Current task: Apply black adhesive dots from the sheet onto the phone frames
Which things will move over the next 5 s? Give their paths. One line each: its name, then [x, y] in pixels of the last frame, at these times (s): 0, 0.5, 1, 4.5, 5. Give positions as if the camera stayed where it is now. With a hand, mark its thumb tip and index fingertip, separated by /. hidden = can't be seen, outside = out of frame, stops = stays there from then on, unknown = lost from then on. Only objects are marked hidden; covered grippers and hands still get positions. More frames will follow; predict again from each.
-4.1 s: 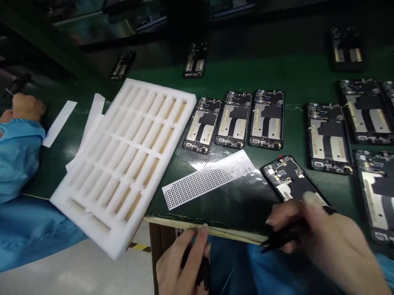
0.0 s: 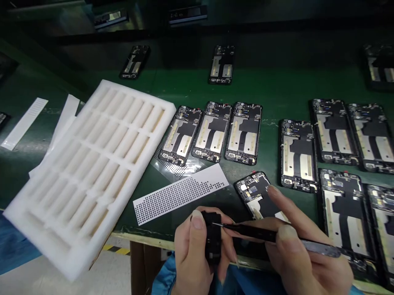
black tweezers: hidden hidden [257, 209] [218, 229] [295, 213]
small black plastic phone part: [212, 238] [198, 241] [174, 255] [163, 272] [193, 243]
left hand: [198, 212]/[229, 222] [184, 228]/[198, 224] [176, 258]/[192, 233] [156, 265]/[164, 238] unknown

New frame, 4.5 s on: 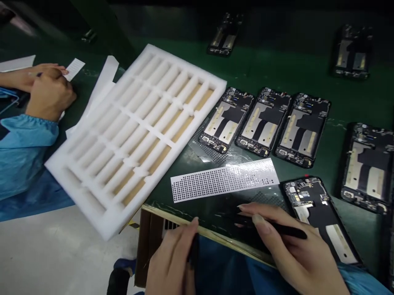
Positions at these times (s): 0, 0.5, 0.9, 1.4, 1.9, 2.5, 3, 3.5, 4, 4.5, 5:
black tweezers: [271, 225] [379, 229] outside [315, 180] [306, 188] [308, 190] [307, 195] [307, 196] [306, 190] [304, 186] [364, 202]
small black plastic phone part: [193, 252] [231, 233] [264, 216] hidden hidden hidden hidden hidden hidden hidden hidden

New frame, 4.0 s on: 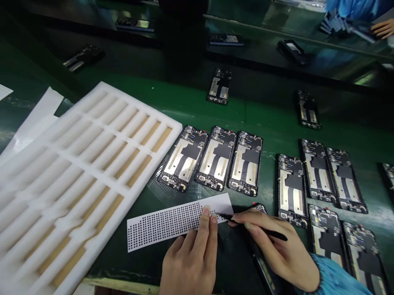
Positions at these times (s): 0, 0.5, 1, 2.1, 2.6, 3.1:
black tweezers: [254, 227] [252, 223] [292, 231] [288, 235] [292, 229] outside
left hand: [196, 245]/[213, 219] [201, 241]/[213, 218] [204, 247]/[220, 222] [220, 243]/[239, 222] [217, 245]/[236, 219] outside/[284, 291]
right hand: [248, 225]/[233, 218] [249, 221]/[235, 215] [288, 225]/[267, 235] [281, 230]/[267, 225] [291, 223]/[275, 220] outside

